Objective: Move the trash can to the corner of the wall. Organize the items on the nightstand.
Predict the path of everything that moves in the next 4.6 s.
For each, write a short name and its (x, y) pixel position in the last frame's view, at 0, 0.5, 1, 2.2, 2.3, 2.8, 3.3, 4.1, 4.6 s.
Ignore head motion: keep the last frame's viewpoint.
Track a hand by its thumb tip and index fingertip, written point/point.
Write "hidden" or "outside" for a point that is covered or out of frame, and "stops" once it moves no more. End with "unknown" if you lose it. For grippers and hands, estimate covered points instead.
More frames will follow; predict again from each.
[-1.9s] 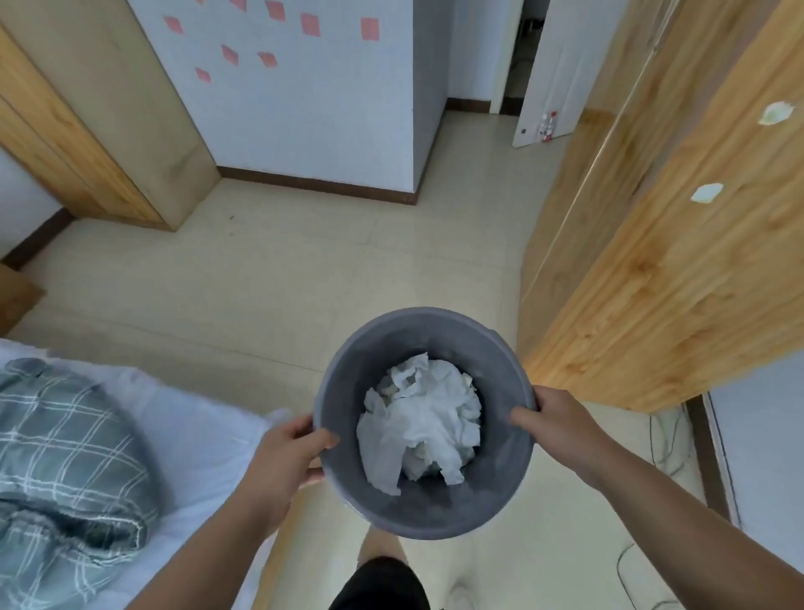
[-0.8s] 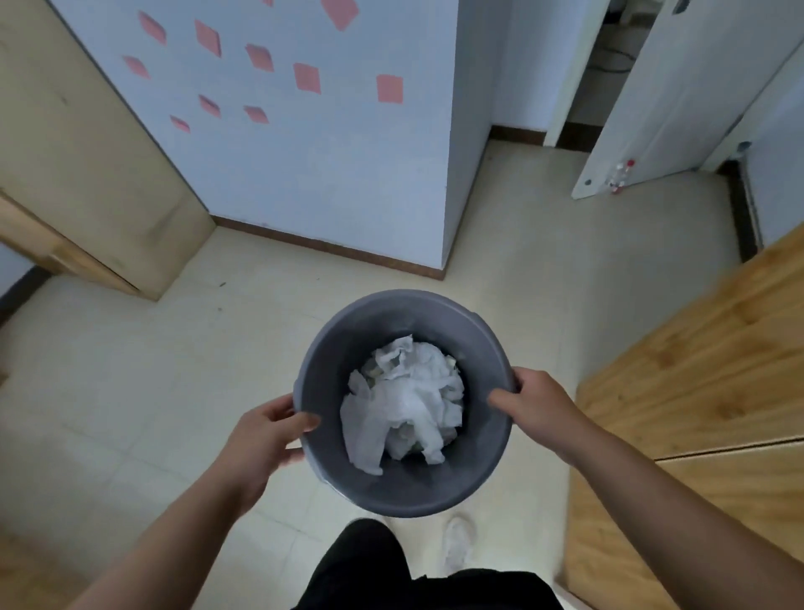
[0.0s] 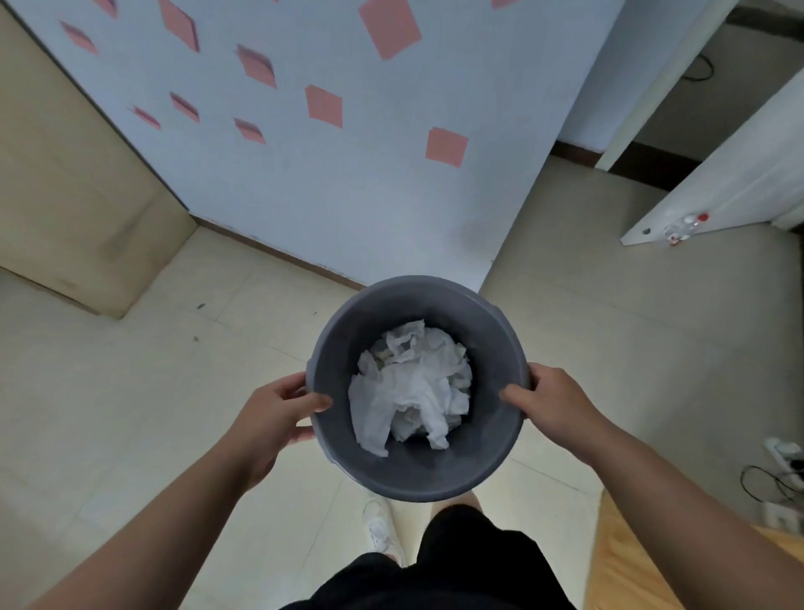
gray trash can with tissues: (417, 387) (411, 294) (389, 326) (364, 330) (364, 330) (364, 330) hidden hidden hidden
left hand: (331, 396)/(335, 374) (346, 318)/(351, 302) (350, 339)/(353, 330) (181, 378)/(202, 382) (123, 416)/(148, 414) outside outside outside outside
right hand: (502, 393)/(500, 392) (472, 288)/(475, 292) (422, 325)/(420, 324) (347, 271)/(340, 280) (311, 269)/(304, 282) (163, 391)/(172, 397) outside outside unknown

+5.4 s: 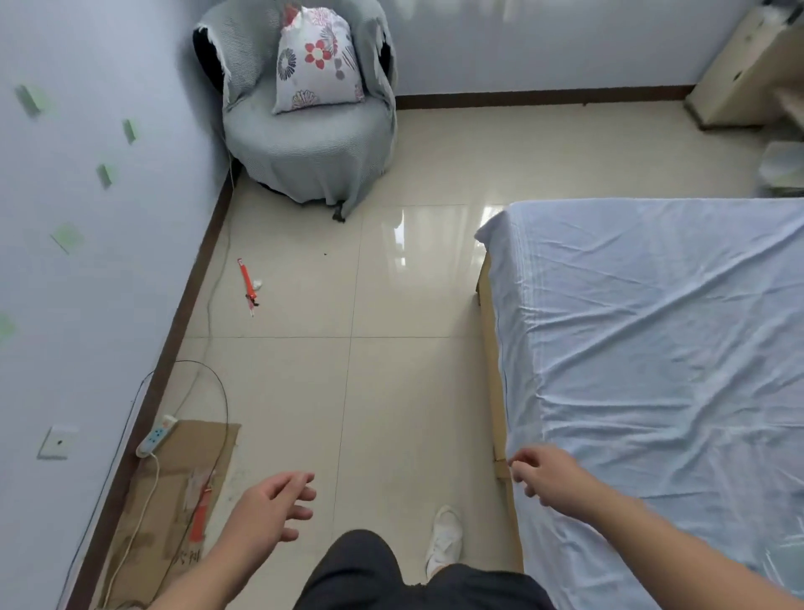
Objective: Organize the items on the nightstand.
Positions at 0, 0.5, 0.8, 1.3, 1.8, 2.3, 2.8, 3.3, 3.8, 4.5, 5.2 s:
left hand: (298, 475)/(311, 481) (294, 284)/(301, 289) (333, 158)/(341, 163) (370, 110)/(376, 113) (457, 40)/(460, 44) (582, 21)/(583, 26) (677, 15)/(677, 19) outside outside outside outside
right hand: (518, 463)/(509, 471) (470, 257)/(462, 260) (491, 226)/(482, 227) (512, 96)/(504, 98) (562, 68)/(556, 69) (641, 86)/(634, 89) (784, 37)/(779, 34) outside outside outside outside

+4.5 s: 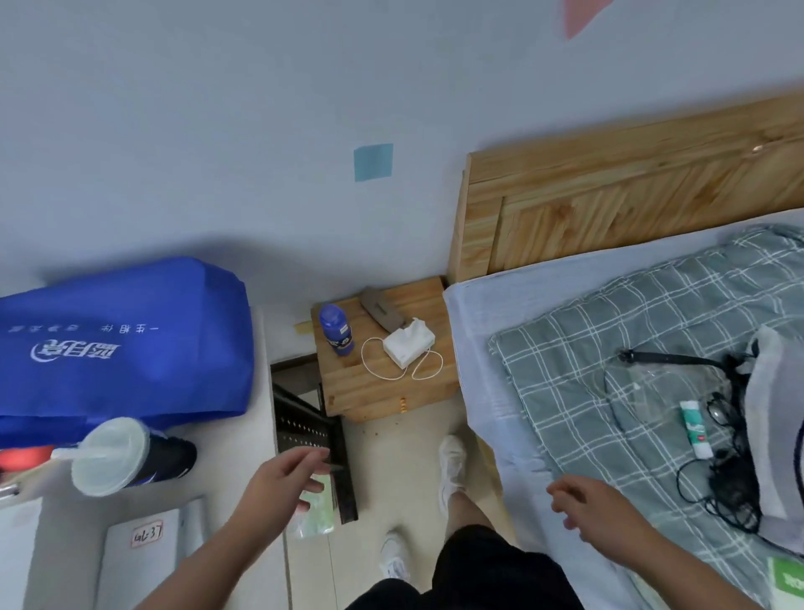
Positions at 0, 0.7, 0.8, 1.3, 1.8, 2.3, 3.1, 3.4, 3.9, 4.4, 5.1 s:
white tissue pack: (408, 343) (408, 343) (408, 343) (402, 344) (406, 346) (420, 322) (430, 293) stops
brown glasses case: (382, 309) (382, 309) (382, 309) (382, 309) (382, 309) (381, 308) (388, 306) (409, 299) stops
blue water bottle: (335, 328) (335, 328) (335, 328) (335, 328) (335, 328) (335, 328) (335, 328) (335, 328) (335, 328) (335, 328) (374, 271)
left hand: (314, 453)/(329, 453) (365, 363)/(373, 367) (370, 364)/(378, 368) (380, 360)/(388, 358) (380, 340)/(388, 341) (389, 311)/(365, 310) (402, 318)/(372, 304) (424, 313)/(396, 297) (415, 322)/(392, 306) (355, 343)/(312, 333) (392, 286)/(375, 278)
right hand: (557, 499)/(547, 500) (448, 328)/(444, 334) (439, 331)/(434, 335) (408, 360)/(399, 330) (417, 353)/(403, 332) (419, 333)/(422, 319) (412, 302)/(448, 286) (429, 299)/(450, 282) (427, 312)/(432, 292) (417, 342)/(414, 333) (426, 348)/(430, 338)

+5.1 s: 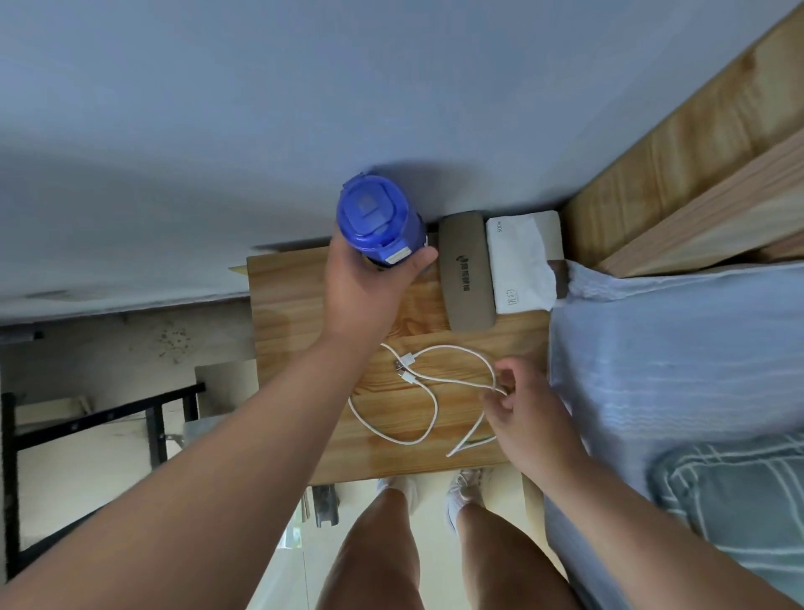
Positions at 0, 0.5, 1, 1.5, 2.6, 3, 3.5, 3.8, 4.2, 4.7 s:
blue water bottle: (382, 223) (417, 232) (423, 238) stops
white charging cable: (430, 392) (425, 399) (432, 383) (421, 438) hidden hidden hidden hidden hidden hidden
left hand: (429, 252)/(387, 218) (438, 283)/(385, 234) (432, 384)/(436, 402) (439, 411)/(594, 426) unknown
right hand: (482, 391)/(493, 365) (472, 400)/(476, 361) (452, 378)/(440, 366) (422, 464)/(395, 470) unknown

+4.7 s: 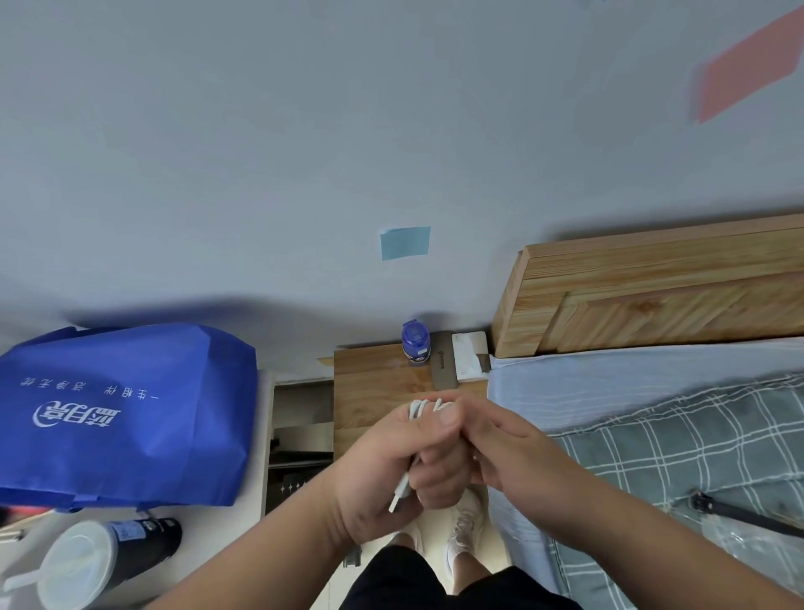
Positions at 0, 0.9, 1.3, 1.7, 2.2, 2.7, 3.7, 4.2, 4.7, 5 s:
white charging cable: (421, 428) (452, 463) (444, 426) (445, 412) (443, 407) (439, 415) (419, 421) (399, 395) (393, 398) (392, 400)
left hand: (478, 410)/(436, 458) (447, 394)/(449, 435) (435, 360)/(431, 416) (428, 362)/(448, 400) (403, 401)/(421, 391) (429, 402)/(414, 388) (404, 414)/(416, 399) (384, 401)/(389, 400) (392, 405)/(385, 368) (372, 380)/(391, 376)
right hand: (460, 397)/(412, 406) (470, 398)/(436, 429) (447, 404)/(429, 411) (463, 400)/(445, 398) (460, 403)/(457, 405) (444, 419)/(439, 419) (436, 382)/(420, 412) (412, 411)/(407, 415) (411, 386)/(402, 383) (405, 383)/(401, 392)

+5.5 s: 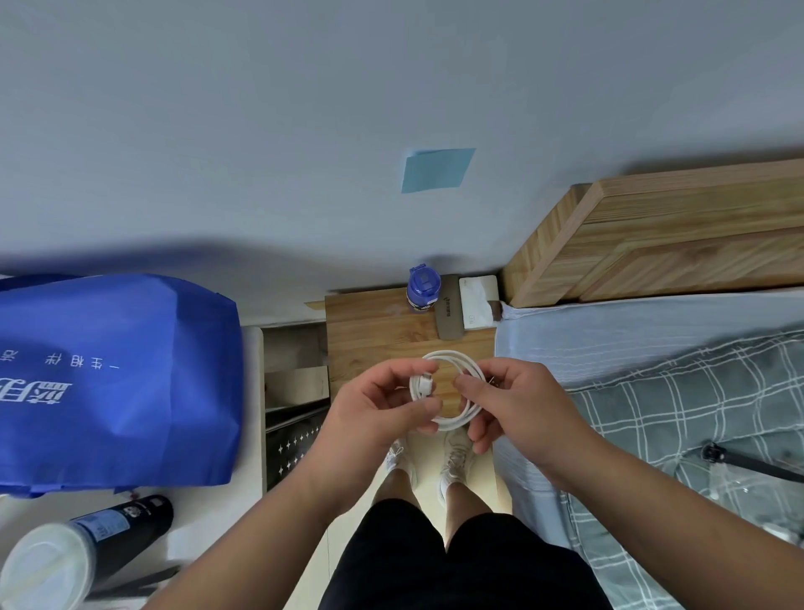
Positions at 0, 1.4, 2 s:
white charging cable: (447, 390) (421, 377) (407, 334)
left hand: (436, 399)/(435, 366) (405, 376)/(405, 373) (397, 342)/(392, 340)
right hand: (456, 377)/(448, 382) (425, 378)/(426, 374) (412, 345)/(418, 337)

